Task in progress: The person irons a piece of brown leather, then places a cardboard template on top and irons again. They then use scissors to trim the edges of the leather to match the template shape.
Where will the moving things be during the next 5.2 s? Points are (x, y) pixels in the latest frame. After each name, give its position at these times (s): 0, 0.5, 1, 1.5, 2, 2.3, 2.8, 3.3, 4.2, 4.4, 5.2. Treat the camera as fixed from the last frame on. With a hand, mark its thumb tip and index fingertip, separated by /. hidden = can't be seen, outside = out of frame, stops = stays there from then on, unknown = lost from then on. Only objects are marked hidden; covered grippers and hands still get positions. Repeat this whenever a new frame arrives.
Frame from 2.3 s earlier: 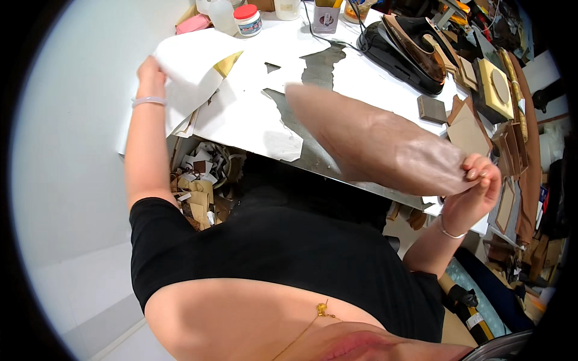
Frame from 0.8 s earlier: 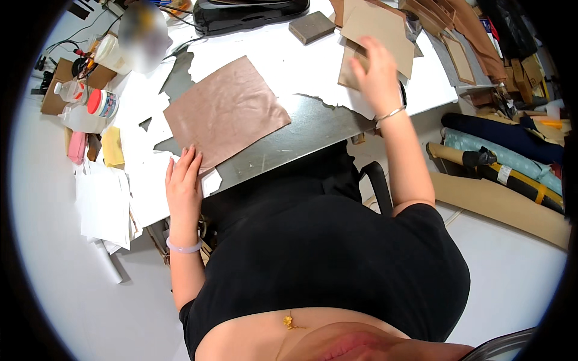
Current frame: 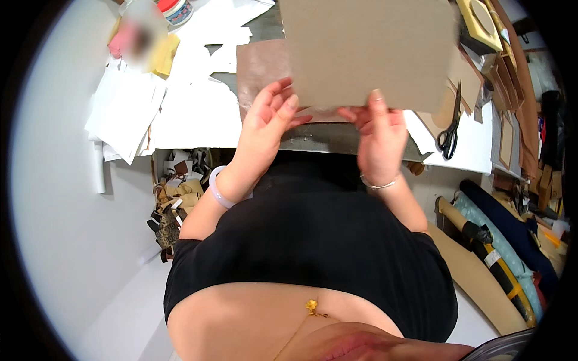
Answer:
brown leather piece: (266, 68) (266, 68) (266, 68) (266, 68) (266, 68) (266, 68) (290, 81) (298, 110) (315, 125) (312, 90) (310, 82)
rectangular cardboard template: (368, 50) (297, 75) (294, 78) (296, 79) (295, 81) (294, 79) (292, 79) (299, 107) hidden hidden hidden
left hand: (289, 103)/(291, 84) (254, 112)/(245, 91) (255, 126)/(242, 93) (255, 125)/(247, 96) (256, 125)/(246, 98) (255, 124)/(246, 95) (271, 131)/(270, 97) (268, 153)/(281, 133) (258, 101)/(257, 91) (271, 55)/(268, 54) (253, 42)/(231, 29)
right hand: (380, 94)/(371, 87) (347, 92)/(356, 74) (330, 117)/(352, 79) (331, 117)/(351, 79) (330, 118)/(351, 79) (330, 118)/(350, 80) (326, 123)/(327, 89) (334, 155)/(326, 125) (380, 96)/(383, 83) (359, 61)/(363, 57) outside

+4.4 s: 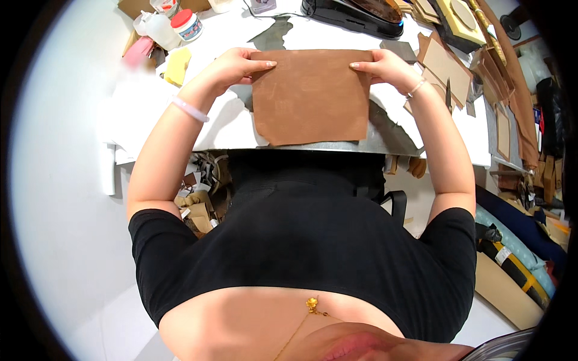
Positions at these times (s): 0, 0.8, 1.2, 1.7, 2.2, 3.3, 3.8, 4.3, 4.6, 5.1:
black and bronze cordless iron: (372, 8) (367, 1) outside (311, 69) (303, 72) (288, 98) (293, 104) (327, 52) (305, 85) (332, 58)
left hand: (274, 65)/(272, 65) (259, 54)/(239, 44) (221, 105)/(204, 87) (227, 112)/(213, 98) (225, 114)/(213, 99) (219, 116)/(208, 99) (218, 116)/(207, 99) stops
right hand: (351, 67)/(356, 64) outside outside (311, 61)/(316, 40) (301, 64)/(313, 46) (304, 106)/(301, 85) (309, 123)/(300, 97) (301, 29)/(312, 18) (316, 90)/(323, 73) (326, 51)/(333, 40)

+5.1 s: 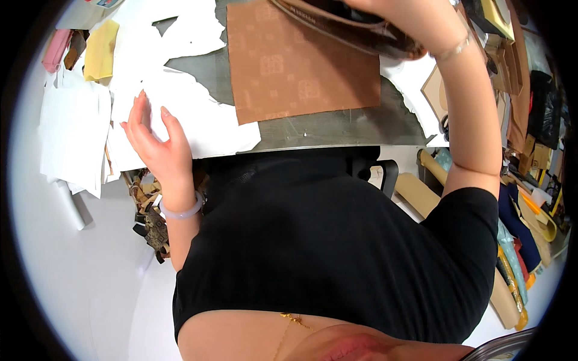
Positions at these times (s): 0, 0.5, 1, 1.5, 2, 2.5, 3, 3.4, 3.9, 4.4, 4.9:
black and bronze cordless iron: (352, 23) (336, 79) (302, 103) (291, 33) (276, 33) (268, 73) (273, 115) (297, 111) (326, 56) (351, 51) (360, 69)
right hand: (344, 10)/outside (352, 89)/(365, 63) (315, 118)/(315, 86) (250, 7)/outside (226, 17)/outside (237, 58)/(262, 30) (267, 123)/(277, 95) (292, 124)/(308, 97) (318, 45)/(334, 27) (354, 40)/(372, 17) (370, 62)/(390, 46)

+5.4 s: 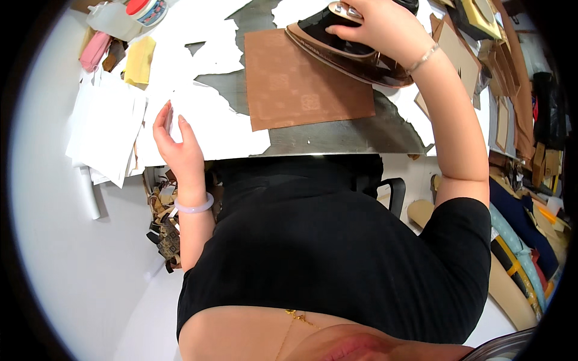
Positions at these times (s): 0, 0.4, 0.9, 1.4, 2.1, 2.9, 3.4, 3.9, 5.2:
brown leather piece: (305, 81) (305, 81) (305, 81) (305, 81) (305, 81) (313, 75) (316, 76) (385, 56) (269, 89)
black and bronze cordless iron: (348, 47) (314, 39) (292, 38) (310, 104) outside outside outside outside hidden
large black scissors: (461, 99) (461, 99) (461, 99) (461, 99) (461, 99) (461, 99) (461, 99) (461, 99) (455, 114)
left hand: (181, 118)/(168, 106) (182, 119)/(170, 106) (185, 116)/(171, 104) (181, 118)/(168, 107) (195, 93)/(190, 77) (283, 31)/(263, 34) (288, 43)/(264, 39) (232, 6)/outside (225, 129)/(221, 110)
right hand: (334, 29)/(350, 13) (302, 28)/(308, 7) (271, 36)/(280, 13) (294, 100)/(301, 73) outside outside (377, 32)/(379, 22) (402, 75)/(404, 58) (444, 129)/(452, 129)

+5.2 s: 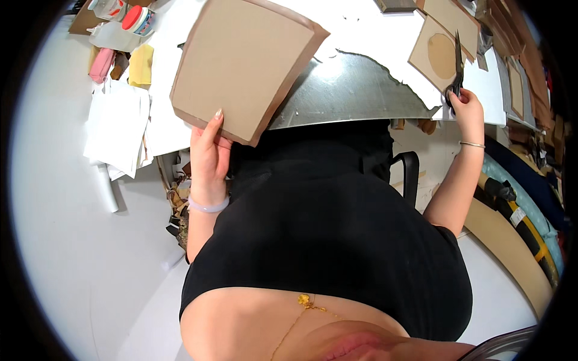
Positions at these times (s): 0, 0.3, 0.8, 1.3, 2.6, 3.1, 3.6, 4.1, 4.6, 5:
brown leather piece: (246, 69) (204, 58) (195, 60) (209, 60) (203, 61) (207, 76) (163, 38) (167, 50) (175, 53) (175, 53)
rectangular cardboard template: (244, 67) (220, 62) (204, 70) (212, 71) (205, 72) (227, 86) (199, 53) (181, 64) stops
large black scissors: (458, 74) (471, 65) (311, 79) (314, 71) (315, 72) (297, 15) (304, 15) (300, 68) stops
left hand: (216, 113)/(213, 98) (198, 121)/(192, 101) (182, 130)/(179, 110) (185, 129)/(180, 110) (179, 133)/(173, 115) (174, 129)/(181, 112) (197, 94)/(191, 78) (172, 115)/(166, 95) (176, 119)/(169, 99) (176, 120)/(167, 99)
right hand: (450, 92)/(459, 92) (455, 98)/(449, 89) (322, 142)/(323, 121) (322, 131)/(329, 114) (317, 131)/(332, 116) (291, 72)/(303, 66) (285, 62)/(293, 60) (309, 132)/(318, 114) stops

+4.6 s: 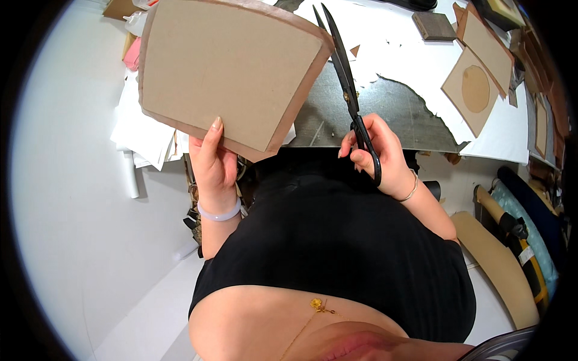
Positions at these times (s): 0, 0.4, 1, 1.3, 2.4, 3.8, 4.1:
brown leather piece: (230, 74) (228, 74) (230, 74) (227, 78) (216, 61) hidden hidden
rectangular cardboard template: (228, 72) (225, 72) (227, 72) (225, 76) (214, 62) hidden hidden
large black scissors: (350, 97) (350, 99) (350, 98) (360, 92) (347, 82) stops
left hand: (214, 123)/(207, 100) (213, 124)/(205, 101) (214, 123)/(205, 101) (209, 125)/(206, 102) (193, 125)/(188, 103) unknown
right hand: (344, 156)/(356, 139) (346, 158)/(357, 141) (345, 156)/(358, 140) (356, 141)/(363, 132) (351, 132)/(344, 124) (346, 137)/(351, 127) (345, 135)/(352, 127)

